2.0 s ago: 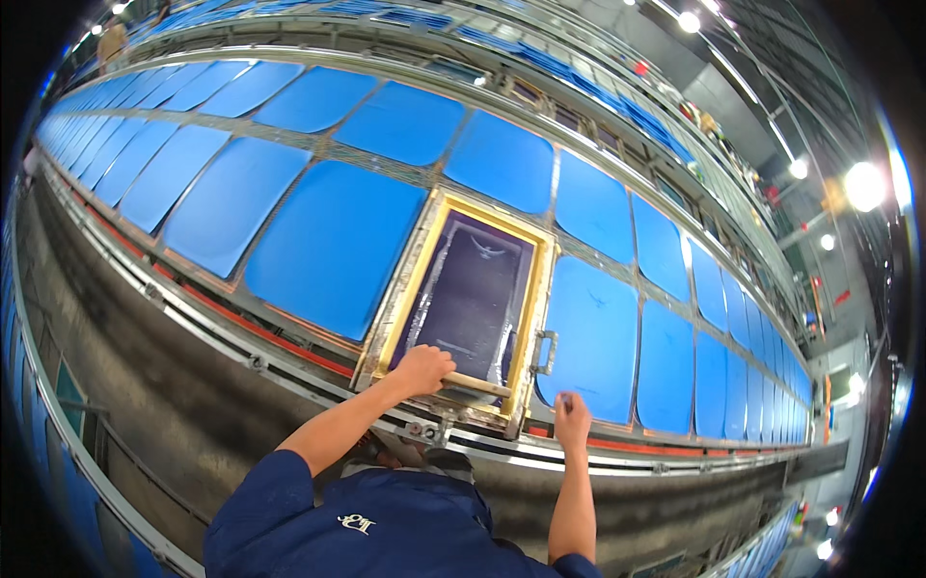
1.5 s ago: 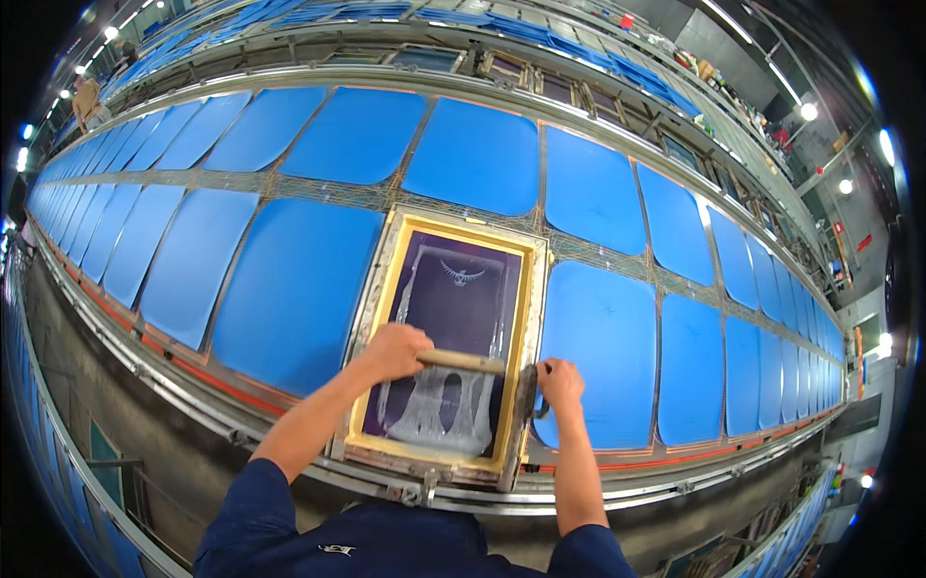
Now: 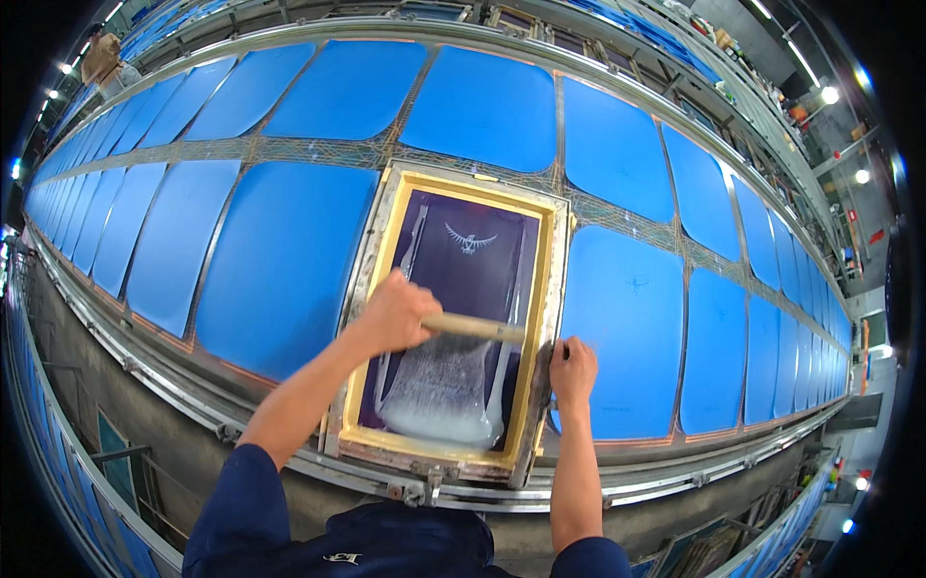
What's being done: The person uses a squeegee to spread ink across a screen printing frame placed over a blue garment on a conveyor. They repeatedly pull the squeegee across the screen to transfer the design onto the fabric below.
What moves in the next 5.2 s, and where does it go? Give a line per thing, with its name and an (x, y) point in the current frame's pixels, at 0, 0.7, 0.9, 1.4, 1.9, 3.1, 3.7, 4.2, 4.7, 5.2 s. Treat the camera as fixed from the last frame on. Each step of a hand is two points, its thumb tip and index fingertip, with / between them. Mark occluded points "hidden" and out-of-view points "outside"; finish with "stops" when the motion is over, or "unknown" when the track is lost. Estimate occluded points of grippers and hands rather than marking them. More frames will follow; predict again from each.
wooden-handled squeegee: (460, 325) (478, 225) (454, 355) (471, 273) (482, 207) (433, 449) (481, 198) (436, 449) (424, 410) (438, 402)
yellow-edged screen printing frame: (457, 314) (452, 313) (452, 313) (452, 313) (452, 313) (447, 315) (455, 312) (448, 304) (429, 289) (438, 271)
left hand: (429, 331)/(431, 319) (456, 236)/(454, 218) (423, 359)/(427, 348) (444, 283)/(442, 267) (462, 217)/(459, 194) (404, 458)/(413, 443) (466, 211)/(459, 199) (408, 446)/(414, 440) (392, 418)/(400, 401) (412, 415)/(402, 401)
right hand: (556, 342)/(562, 342) (507, 244)/(519, 235) (495, 370)/(499, 357) (510, 292)/(514, 279) (509, 223)/(521, 211) (564, 326)/(565, 331) (567, 342)/(568, 349) (571, 330)/(572, 336) (550, 304)/(549, 310) (568, 293)/(566, 297)

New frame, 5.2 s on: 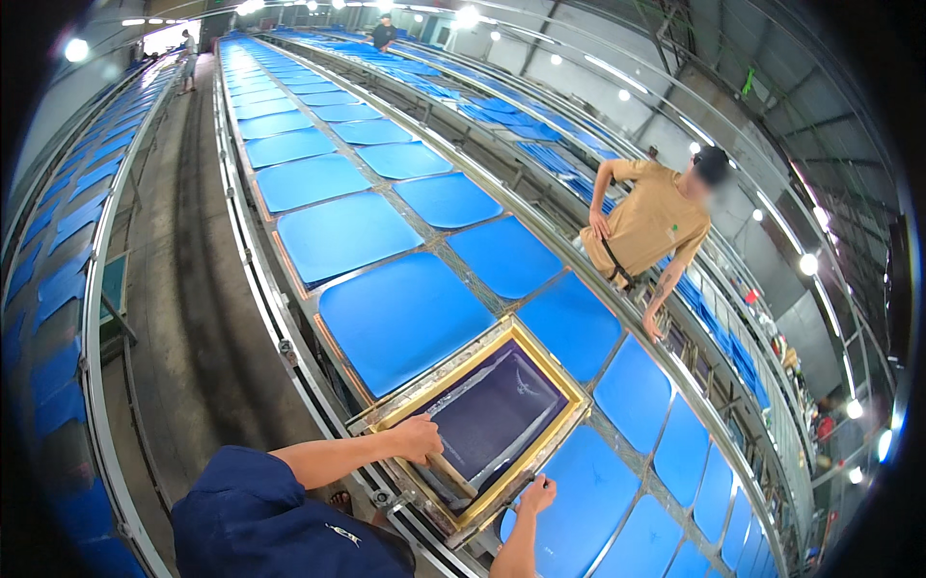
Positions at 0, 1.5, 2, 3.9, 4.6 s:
wooden-handled squeegee: (444, 468) (430, 474) (543, 374) (493, 416) (428, 472)
left hand: (425, 464)/(427, 454) (411, 462)/(415, 457) (529, 372)/(531, 362) (477, 409)/(482, 401) (408, 454)/(419, 454)
right hand: (543, 476)/(540, 481) (445, 495)/(451, 486) (551, 394)/(556, 390) (539, 485)/(540, 490) (536, 487)/(536, 489)

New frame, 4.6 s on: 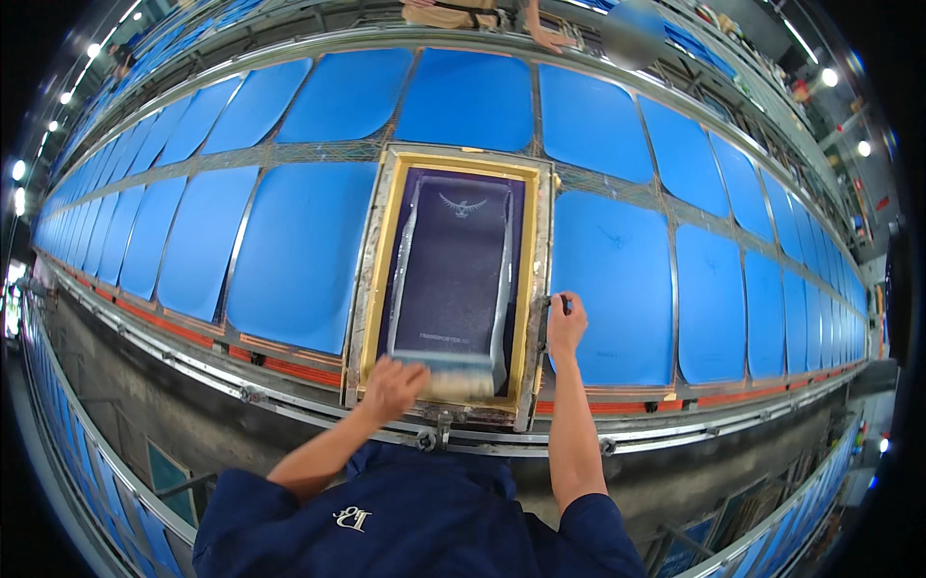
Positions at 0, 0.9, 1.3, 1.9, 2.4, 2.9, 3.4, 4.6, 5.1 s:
wooden-handled squeegee: (446, 381) (290, 341) (289, 308) (330, 159) (288, 320) (320, 196) (321, 190) (293, 319) (319, 170)
yellow-edged screen printing frame: (454, 275) (313, 251) (319, 261) (306, 258) (306, 258) (306, 258) (306, 258) (314, 252) (306, 253)
left hand: (415, 382)/(424, 374) (270, 347)/(272, 335) (276, 317)/(272, 307) (316, 170)/(316, 158) (268, 320)/(270, 312) (304, 205)/(302, 197) (306, 199)/(303, 189) (272, 322)/(274, 315) (303, 184)/(304, 172)
right hand: (557, 300)/(559, 300) (396, 266)/(401, 267) (392, 276)/(397, 278) (342, 170)/(357, 158) (313, 333)/(312, 316) (339, 205)/(347, 193) (336, 202)/(348, 192) (395, 268)/(402, 280) (389, 272)/(396, 284)

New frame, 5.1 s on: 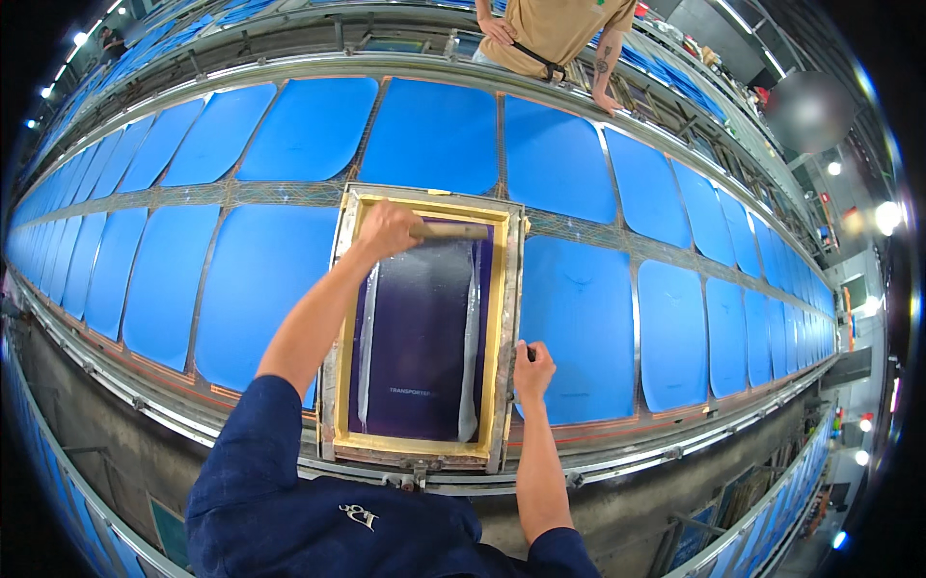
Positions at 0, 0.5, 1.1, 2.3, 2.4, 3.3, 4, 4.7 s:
wooden-handled squeegee: (440, 230) (420, 441) (265, 397) (235, 340) (215, 331) (283, 248) (295, 214) (260, 354)
yellow-edged screen printing frame: (422, 322) (423, 324) (276, 301) (272, 313) (270, 315) (270, 300) stops
left hand: (417, 243)/(418, 229) (392, 443)/(400, 433) (247, 404)/(247, 395) (224, 362)/(218, 359) (215, 358)/(207, 357) (260, 255)/(265, 243) (276, 227)/(272, 217) (238, 357)/(238, 350)
right hand: (523, 343)/(526, 352) (535, 321)/(537, 332) (371, 307)/(378, 316) (363, 311)/(374, 320) (361, 311)/(372, 322) (362, 306)/(376, 302) (316, 229)/(320, 218) (287, 368)/(285, 354)

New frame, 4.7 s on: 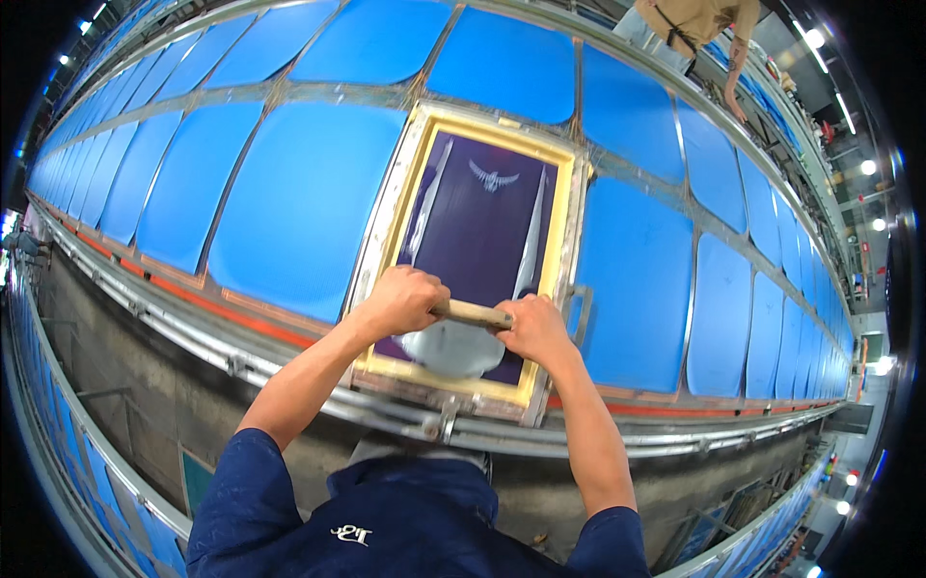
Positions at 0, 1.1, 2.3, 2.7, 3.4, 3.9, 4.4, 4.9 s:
wooden-handled squeegee: (466, 314) (460, 355) (510, 143) (473, 321) (300, 315) (289, 296) (359, 105) (325, 215)
yellow-edged screen printing frame: (473, 249) (473, 249) (476, 253) (479, 247) (341, 210) (330, 212) stops
left hand: (435, 316)/(436, 307) (428, 353)/(428, 351) (482, 148)/(476, 137) (432, 316)/(446, 310) (272, 318)/(278, 307) (265, 297)/(266, 282) (338, 119)/(337, 106) (296, 213)/(296, 208)
right hand: (499, 331)/(497, 315) (487, 369)/(491, 350) (585, 292)/(583, 300) (587, 283)/(584, 294) (445, 228)/(446, 238) (425, 234)/(429, 246) (372, 110)/(389, 96) (357, 235)/(356, 216)

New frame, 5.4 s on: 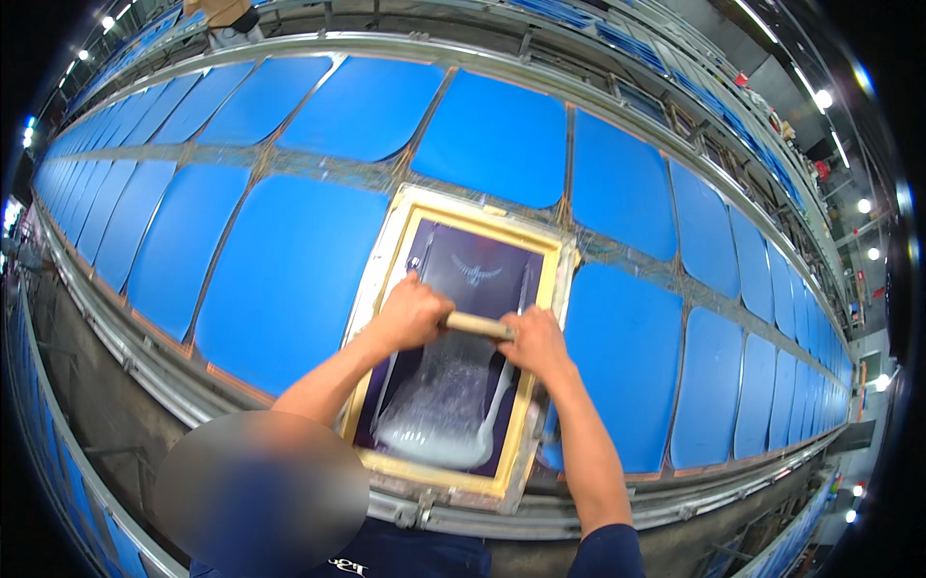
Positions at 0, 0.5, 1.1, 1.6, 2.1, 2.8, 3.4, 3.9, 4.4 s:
wooden-handled squeegee: (472, 325) (490, 246) (442, 449) (436, 458) (496, 236) (446, 476) (439, 448) (454, 333) (480, 224)
left hand: (442, 330)/(437, 321) (464, 254)/(463, 237) (408, 452)/(412, 440) (400, 459)/(402, 452) (466, 242)/(462, 229) (411, 472)/(417, 463) (410, 457)/(412, 445) (425, 339)/(425, 326) (458, 232)/(462, 212)
right hand: (501, 344)/(505, 327) (510, 267)/(518, 256) (501, 411)/(516, 397) (560, 365)/(563, 375) (562, 383)/(564, 395) (574, 358)/(576, 367) (558, 357)/(560, 361) (553, 349)/(563, 353) (507, 248)/(515, 231)

